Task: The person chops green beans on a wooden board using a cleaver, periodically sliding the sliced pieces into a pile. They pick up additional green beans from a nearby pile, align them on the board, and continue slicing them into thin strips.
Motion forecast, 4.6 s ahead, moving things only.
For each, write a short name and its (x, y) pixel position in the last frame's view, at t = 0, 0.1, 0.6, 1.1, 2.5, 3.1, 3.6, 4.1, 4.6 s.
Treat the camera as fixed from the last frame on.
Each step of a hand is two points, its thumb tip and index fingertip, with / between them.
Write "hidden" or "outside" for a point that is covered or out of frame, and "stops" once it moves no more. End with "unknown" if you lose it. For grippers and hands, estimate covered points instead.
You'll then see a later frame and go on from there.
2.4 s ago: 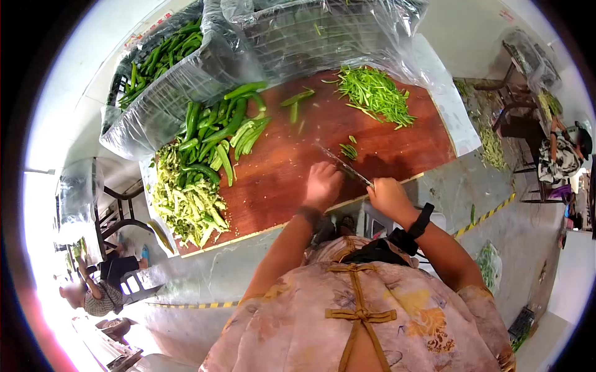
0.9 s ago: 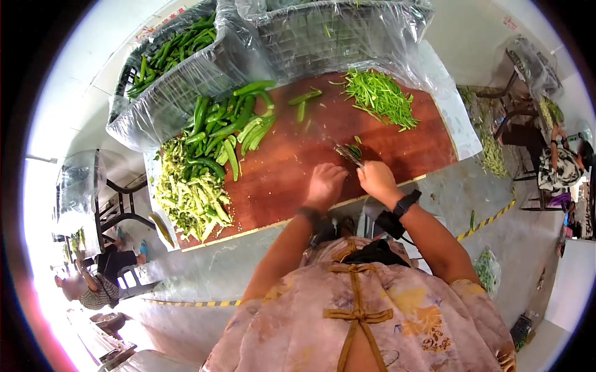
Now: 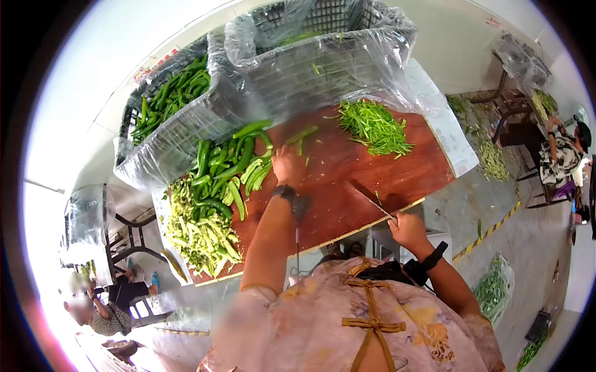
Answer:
steel cleaver: (370, 200) (373, 202) (373, 194) (370, 195) (346, 190) (331, 182) (344, 197) (340, 185) (335, 189)
green vegetable piece: (299, 147) (300, 146) (340, 196) stops
left hand: (302, 155)/(296, 143) (304, 151)/(298, 138) (341, 191)/(345, 173) (341, 210)/(343, 197) (349, 210)/(349, 200) (348, 211)/(350, 202) stops
right hand: (390, 219)/(395, 217) (392, 219)/(396, 218) (391, 215)/(393, 210) (390, 215)/(394, 212) (368, 206)/(374, 206) (351, 196)/(358, 197) (369, 216)/(375, 216) (362, 204)/(369, 206) (358, 209)/(365, 212)

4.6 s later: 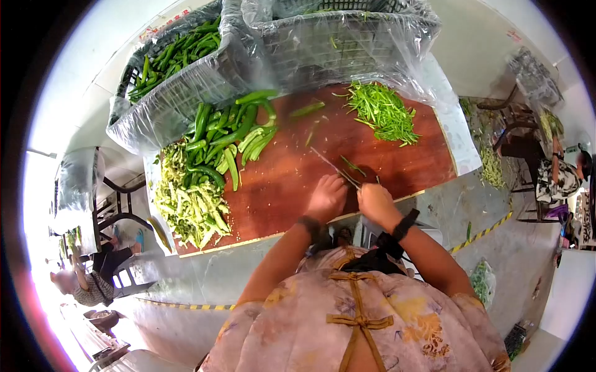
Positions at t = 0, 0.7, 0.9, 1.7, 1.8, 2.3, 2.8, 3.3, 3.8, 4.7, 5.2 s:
steel cleaver: (336, 168) (341, 174) (330, 163) (367, 145) (372, 155) (374, 183) (377, 176) (380, 180) (382, 182) (384, 185) (381, 189)
green vegetable piece: (346, 177) (346, 176) (347, 174) (377, 146) (384, 140) hidden hidden hidden hidden hidden hidden
long green vegetable piece: (306, 109) (306, 109) (306, 109) (306, 109) (306, 109) (312, 112) (327, 146) (344, 167) (352, 168) (351, 165) (349, 160)
left hand: (344, 194)/(347, 186) (344, 193)/(346, 188) (343, 193)/(346, 188) (302, 146)/(304, 139) (302, 136)/(302, 126) (311, 116)/(308, 101) (326, 146)/(330, 136) (337, 180)/(343, 173) (342, 178)/(351, 166) (349, 162)/(352, 155) (350, 163)/(353, 151)
right hand: (358, 192)/(364, 195) (363, 198)/(369, 201) (351, 186)/(358, 190) (382, 176)/(387, 168) (389, 177)/(394, 173) (391, 204)/(394, 197) (392, 199)/(395, 194) (396, 205)/(399, 200) (397, 207)/(401, 205) (398, 210)/(405, 212) (396, 214)/(402, 216)

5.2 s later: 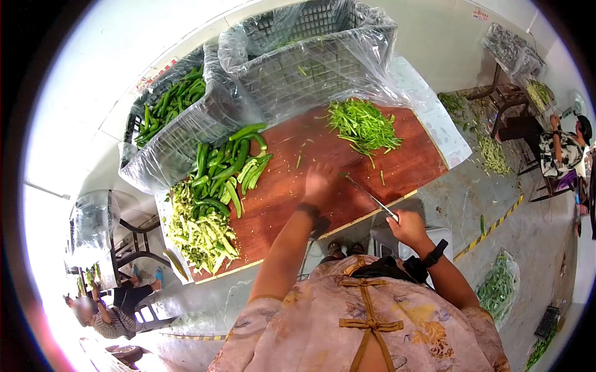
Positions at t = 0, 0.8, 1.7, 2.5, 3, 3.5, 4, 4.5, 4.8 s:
steel cleaver: (371, 196) (358, 192) (343, 188) (339, 186) (343, 189) (337, 179) (331, 183) (340, 191) (328, 176)
long green vegetable piece: (336, 175) (341, 190) (334, 189) stops
left hand: (338, 178)/(339, 166) (340, 203)/(345, 189) (342, 201)/(344, 191) (342, 202)/(343, 192) (341, 200)/(342, 189) (341, 199)/(342, 190) stops
right hand: (389, 217)/(396, 218) (382, 212)/(387, 209) (368, 203)/(372, 198) (365, 201)/(368, 200) (370, 205)/(373, 202) (364, 192)/(366, 194) (357, 196)/(360, 195) (367, 206)/(370, 203) (353, 187)/(357, 186)

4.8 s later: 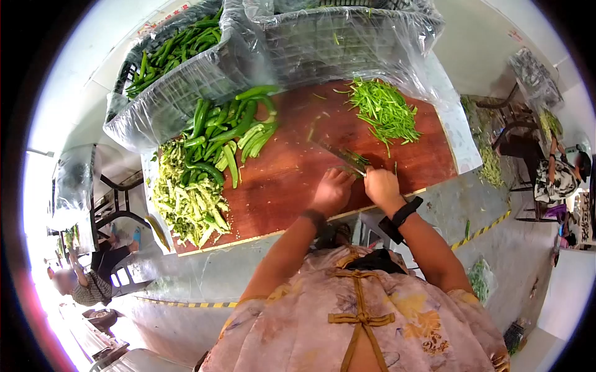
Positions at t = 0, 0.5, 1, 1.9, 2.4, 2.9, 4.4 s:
steel cleaver: (341, 156) (347, 173) (349, 174) (347, 176) (348, 176) (334, 157) (338, 157)
right hand: (366, 174)/(370, 173) (373, 193)/(376, 193) (374, 194)/(377, 191) (372, 194)/(375, 191) (372, 194)/(375, 192) (354, 172)/(358, 172) (359, 176)/(364, 176)

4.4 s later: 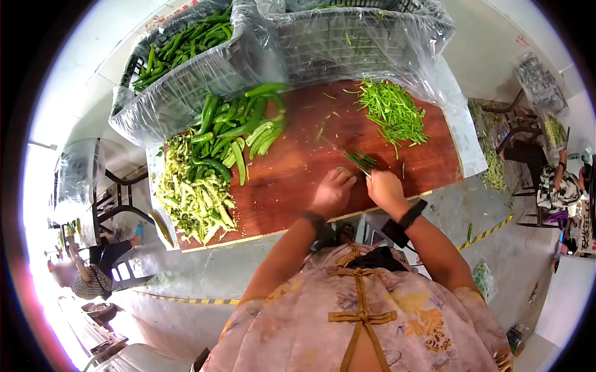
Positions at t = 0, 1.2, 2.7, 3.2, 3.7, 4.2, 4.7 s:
steel cleaver: (347, 157) (339, 164) (345, 176) (340, 164) (345, 192) (374, 125) (381, 143)
long green vegetable piece: (346, 171) (345, 171) (347, 170) (352, 161) (357, 160) (387, 122) hidden
left hand: (348, 186)/(354, 178) (346, 189)/(353, 180) (336, 187)/(344, 178) (337, 186)/(343, 177) (299, 181)/(302, 174) (300, 179)/(303, 171) (267, 152)/(260, 138)
right hand: (367, 177)/(372, 177) (358, 179)/(365, 181) (370, 196)/(376, 198) (351, 175)/(358, 178) (379, 207)/(377, 191) (398, 141)/(402, 136) (398, 167)/(402, 166)

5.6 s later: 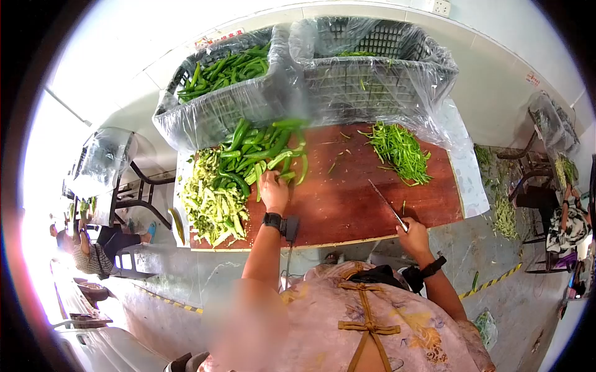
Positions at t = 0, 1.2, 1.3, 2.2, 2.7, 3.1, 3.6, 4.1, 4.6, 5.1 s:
steel cleaver: (386, 202) (390, 207) (389, 207) (361, 208) (360, 206) (359, 203) (353, 196) (360, 207) (358, 203) (352, 185)
green vegetable piece: (275, 177) (339, 205) (343, 208) (350, 208) (351, 204) (347, 201) stops
left hand: (280, 177)/(278, 171) (337, 207)/(339, 203) (337, 213)/(340, 208) (356, 220)/(361, 209) stops
right hand: (398, 225)/(402, 219) (401, 230)/(405, 225) (401, 230)/(406, 225) (381, 228)/(387, 226) (379, 224)/(383, 222) (378, 223)/(381, 219) (373, 214)/(376, 214) (378, 228)/(383, 226) (376, 222)/(380, 220) (367, 203)/(373, 206)

